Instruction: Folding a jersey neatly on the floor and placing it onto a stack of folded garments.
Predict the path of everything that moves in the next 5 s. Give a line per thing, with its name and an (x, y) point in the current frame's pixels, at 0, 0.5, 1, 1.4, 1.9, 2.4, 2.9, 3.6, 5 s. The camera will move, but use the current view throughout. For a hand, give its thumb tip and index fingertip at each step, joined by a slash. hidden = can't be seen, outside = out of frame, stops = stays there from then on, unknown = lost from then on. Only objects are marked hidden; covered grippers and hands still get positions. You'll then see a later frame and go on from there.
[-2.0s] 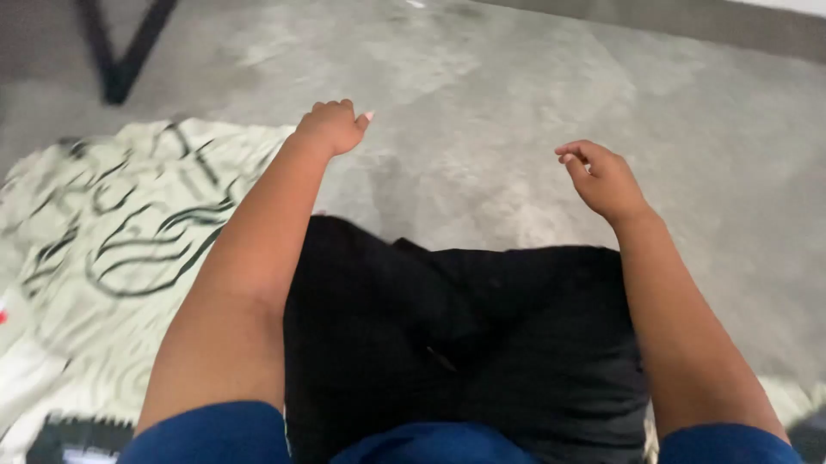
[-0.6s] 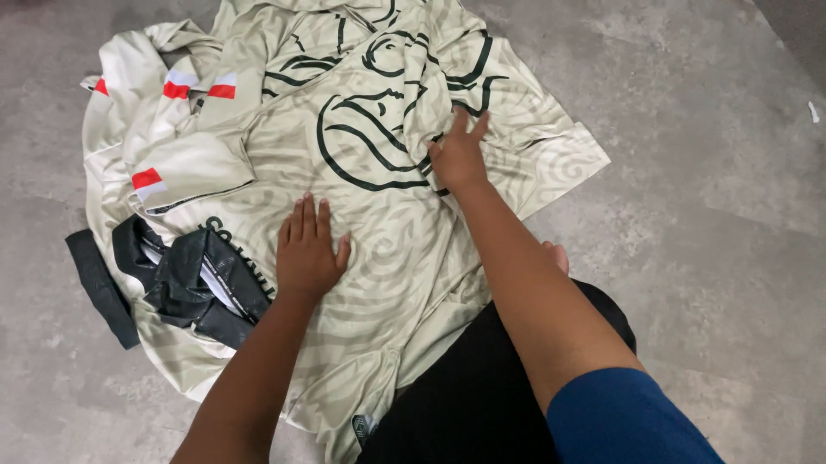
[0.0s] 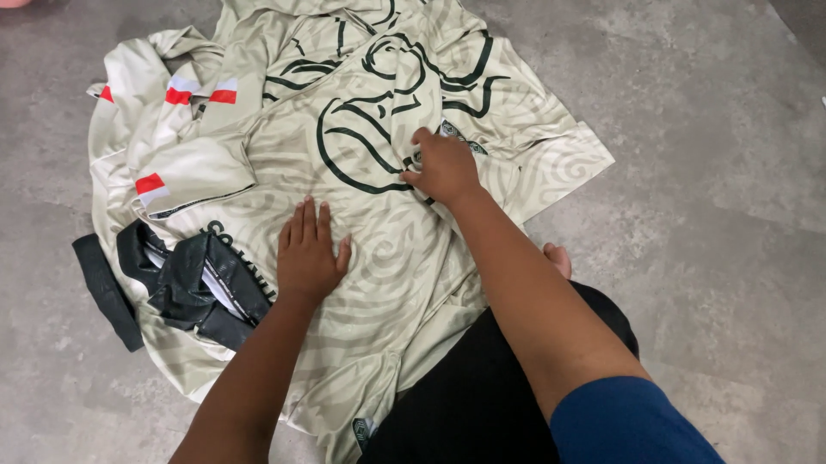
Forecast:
cream patterned jersey with dark collar: (342, 219) (347, 211) (346, 213) (358, 214) (378, 202) (677, 217) outside outside outside
left hand: (348, 237)/(323, 205) (348, 236)/(324, 204) (349, 235)/(323, 203) (349, 234)/(324, 202) (375, 234)/(351, 197) (604, 224)/(612, 189) (680, 244)/(680, 222) (665, 220)/(683, 185) (690, 197)/(669, 197)
right hand: (401, 176)/(415, 145) (421, 156)/(412, 135) (417, 157)/(430, 131) (368, 170)/(346, 164) (533, 139)/(560, 125) outside outside outside outside

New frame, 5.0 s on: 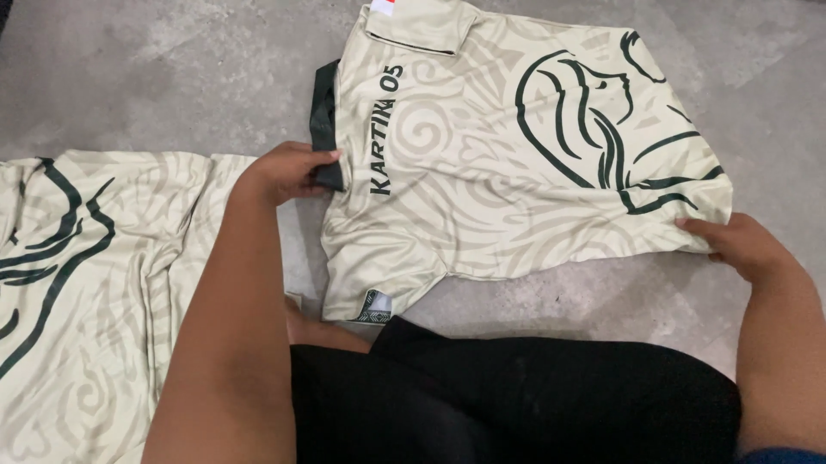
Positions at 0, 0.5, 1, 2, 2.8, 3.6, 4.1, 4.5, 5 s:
cream patterned jersey with dark collar: (503, 152) (493, 170) (507, 150) (508, 169) (506, 166) (493, 171) (496, 163) stops
left hand: (341, 153)/(339, 160) (305, 172)/(303, 186) (352, 216)/(329, 203) (336, 278)/(311, 290) (349, 218)/(353, 207) (395, 183)/(366, 153) (430, 184)/(413, 144) (428, 189)/(413, 147) (425, 193)/(411, 152)
right hand: (674, 223)/(687, 220) (687, 232)/(695, 227) (669, 272)/(683, 257) (674, 287)/(688, 297) (687, 264)/(703, 276) (699, 172)/(706, 189) (751, 83)/(676, 105) (683, 69)/(656, 81) (719, 59)/(733, 48)

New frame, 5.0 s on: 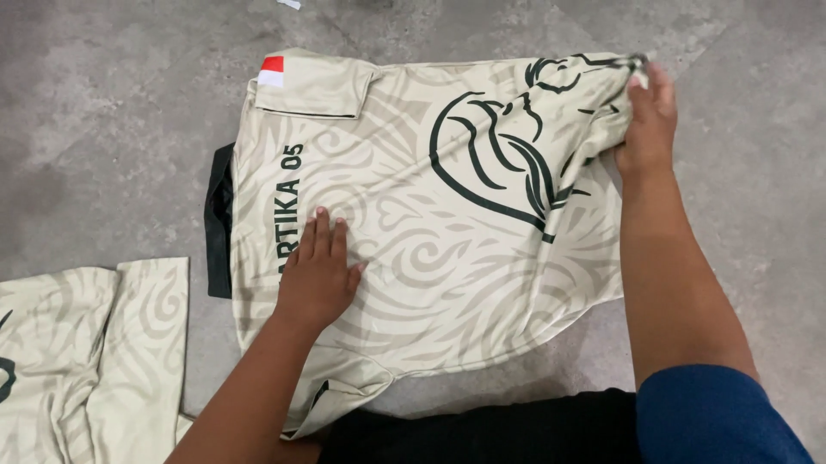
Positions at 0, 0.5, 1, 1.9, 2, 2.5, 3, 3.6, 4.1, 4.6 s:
cream patterned jersey with dark collar: (426, 217) (431, 215) (429, 212) (430, 231) (434, 233) (436, 212) (442, 209) (442, 221) (435, 227) (438, 217)
left hand: (361, 263)/(339, 221) (356, 263)/(335, 219) (338, 259)/(307, 211) (320, 267)/(288, 247) (323, 259)/(289, 229) (345, 161)/(320, 143) (343, 115)/(301, 85) (376, 244)/(370, 200) (340, 206)/(312, 174) (321, 129)/(286, 92)
right hand: (635, 77)/(649, 61) (605, 113)/(612, 122) (602, 142)/(618, 183) (665, 348)/(683, 344) (670, 342)/(690, 337) (617, 138)/(635, 117) (604, 104)/(627, 81) (574, 248)/(586, 206) (586, 162)/(603, 143) (583, 106)/(617, 79)

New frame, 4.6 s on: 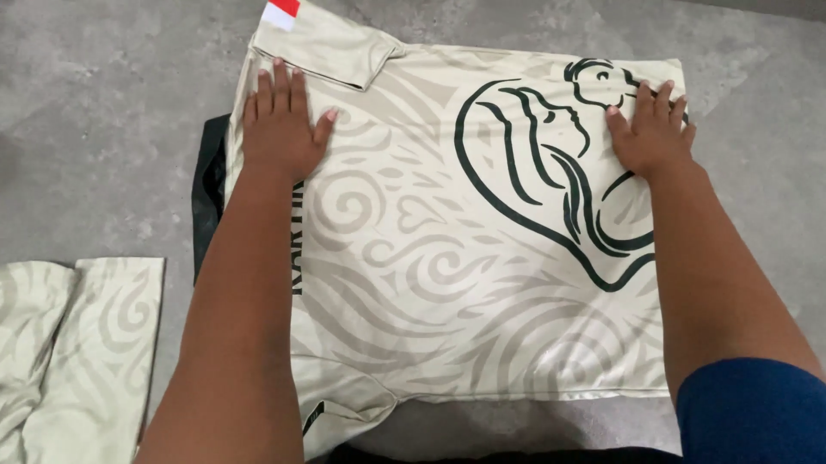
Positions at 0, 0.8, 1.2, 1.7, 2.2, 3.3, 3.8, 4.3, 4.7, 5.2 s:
cream patterned jersey with dark collar: (452, 217) (456, 220) (457, 220) (462, 217) (467, 227) (468, 223) (462, 206) (464, 188) (462, 177) (464, 184)
left hand: (332, 111)/(295, 69) (291, 303)/(244, 259) (299, 361)/(277, 342) (275, 314)/(275, 305) (315, 392)/(276, 353) (273, 382)/(255, 363) (265, 304)/(297, 252) (246, 252)/(285, 221) (255, 226)/(256, 242) (234, 215)/(241, 258)
right hand: (613, 107)/(647, 83) (643, 292)/(668, 284) (654, 321)/(678, 309) (670, 322)/(681, 319) (687, 335)/(692, 332) (689, 334)/(671, 327) (697, 300)/(694, 280) (703, 255)/(733, 281) (699, 237)/(693, 248) (703, 224)/(707, 258)

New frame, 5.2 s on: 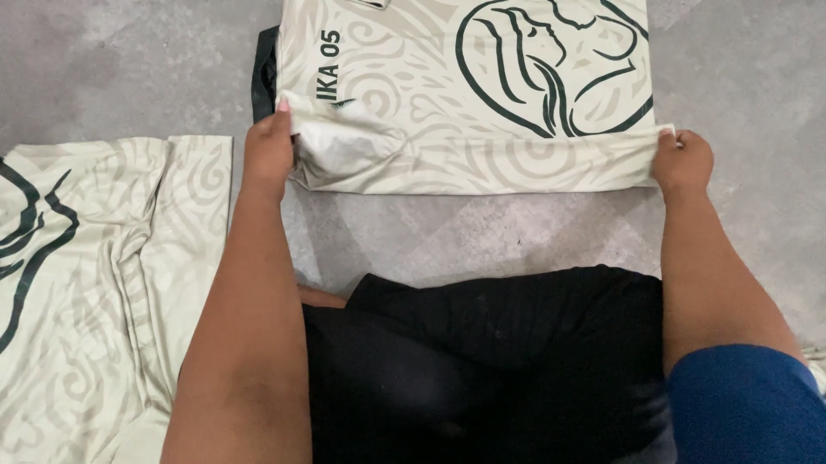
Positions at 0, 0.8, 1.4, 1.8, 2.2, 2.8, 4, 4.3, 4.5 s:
left hand: (283, 101)/(288, 137) (306, 162)/(294, 168) (302, 146)/(273, 141) (290, 130)/(284, 149) (278, 127)/(263, 156) (286, 131)/(260, 126) (418, 177)/(425, 144) (408, 172)/(404, 128) (383, 145)/(362, 106)
right hand: (670, 129)/(671, 157) (649, 156)/(652, 171) (639, 146)/(643, 163) (648, 152)/(651, 161) (653, 152)/(656, 159) (647, 147)/(671, 145) (548, 164)/(558, 127) (586, 163)/(621, 131) (613, 157)/(648, 134)

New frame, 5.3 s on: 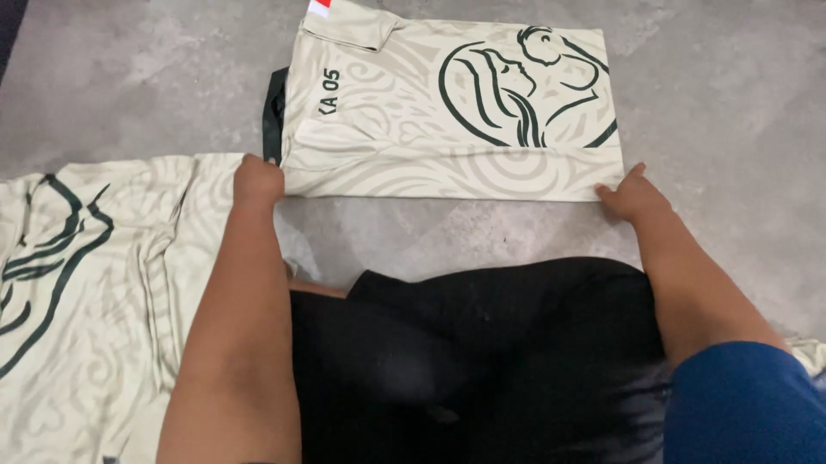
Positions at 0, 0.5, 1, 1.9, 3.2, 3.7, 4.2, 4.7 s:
cream patterned jersey with dark collar: (445, 110) (445, 112) (440, 128) stops
left hand: (273, 159)/(255, 159) (301, 185)/(282, 174) (289, 211)/(272, 215) (313, 168)/(316, 143) (315, 124)/(312, 124) (306, 168)/(312, 156) (322, 158)/(299, 152) (328, 156)/(315, 152)
right hand: (596, 189)/(643, 165) (603, 186)/(631, 203) (610, 211)/(630, 209) (365, 166)/(375, 157) (373, 140)/(373, 135) (381, 185)/(372, 177) (386, 173)/(376, 156) (378, 162)/(381, 158)

